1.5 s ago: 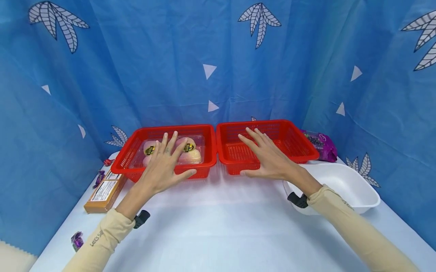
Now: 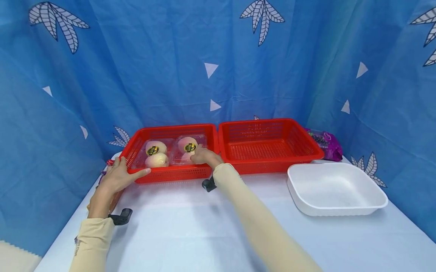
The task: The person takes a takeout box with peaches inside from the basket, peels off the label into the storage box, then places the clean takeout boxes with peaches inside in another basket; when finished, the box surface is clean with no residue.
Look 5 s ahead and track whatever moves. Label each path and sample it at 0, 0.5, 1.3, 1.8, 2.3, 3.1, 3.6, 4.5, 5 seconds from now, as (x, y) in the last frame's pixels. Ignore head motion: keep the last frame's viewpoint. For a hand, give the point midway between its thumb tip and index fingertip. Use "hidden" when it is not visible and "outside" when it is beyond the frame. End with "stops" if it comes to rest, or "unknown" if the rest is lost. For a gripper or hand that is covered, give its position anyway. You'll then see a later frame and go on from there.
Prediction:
clear plastic box of peaches: (189, 150) (188, 149) (200, 143) (223, 199) (227, 200) stops
round black and yellow label: (190, 147) (188, 144) (201, 138) (231, 195) (233, 193) (233, 190) (231, 190) (231, 182) (271, 164)
left hand: (132, 164) (130, 164) (130, 164) (157, 162) (210, 191) (217, 193) stops
right hand: (195, 153) (194, 147) (218, 135) (242, 180) (240, 181) (235, 191) (236, 192) (232, 177) (275, 165)

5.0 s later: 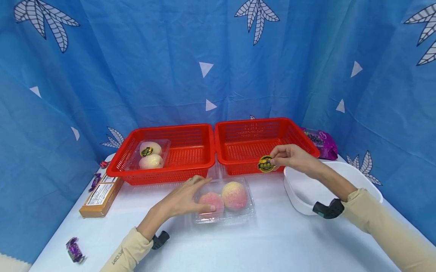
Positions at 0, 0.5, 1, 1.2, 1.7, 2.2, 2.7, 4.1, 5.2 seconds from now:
clear plastic box of peaches: (224, 201) (224, 200) (223, 201) (223, 201) (223, 201) (223, 201) (224, 203) (266, 131) (276, 140)
round black and yellow label: (267, 164) (303, 182) (306, 190) stops
left hand: (213, 195) (212, 194) (213, 194) (212, 194) (212, 194) (212, 195) (211, 196) (221, 153) (221, 152)
right hand: (271, 165) (307, 179) (309, 192) (311, 193) (287, 179) (242, 181) (243, 191) (288, 133) (290, 139)

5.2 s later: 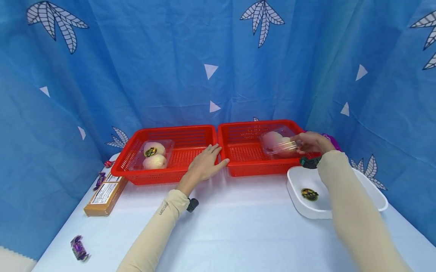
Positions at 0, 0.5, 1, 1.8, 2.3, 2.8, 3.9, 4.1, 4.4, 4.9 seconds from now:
clear plastic box of peaches: (153, 156) (153, 156) (153, 156) (153, 156) (153, 156) (153, 155) (176, 140) (188, 144) (211, 176) (227, 207)
round black and yellow label: (151, 152) (151, 152) (151, 152) (151, 152) (151, 152) (151, 152) (171, 134) (186, 139) (216, 170) (229, 202)
left hand: (224, 154) (225, 154) (201, 149) (120, 161) (120, 162) (121, 162) (122, 163) (122, 164) (134, 159) (207, 187)
right hand: (294, 142) (299, 149) (288, 139) (188, 149) (163, 162) (153, 164) (190, 129) (207, 131) (233, 158) (241, 184)

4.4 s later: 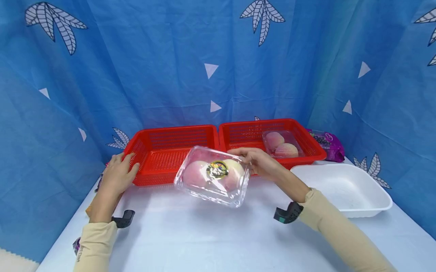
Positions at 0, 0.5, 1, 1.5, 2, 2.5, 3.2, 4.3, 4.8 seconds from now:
clear plastic box of peaches: (213, 176) (228, 208) (231, 204) stops
round black and yellow label: (217, 170) (231, 202) (234, 195) (234, 195) (233, 196) (247, 192) (333, 182) (342, 192) (342, 192)
left hand: (134, 160) (208, 188) (224, 197) stops
right hand: (234, 158) (243, 184) (246, 183) (236, 189) (235, 193) (247, 188) (333, 181) (341, 191) (305, 180)

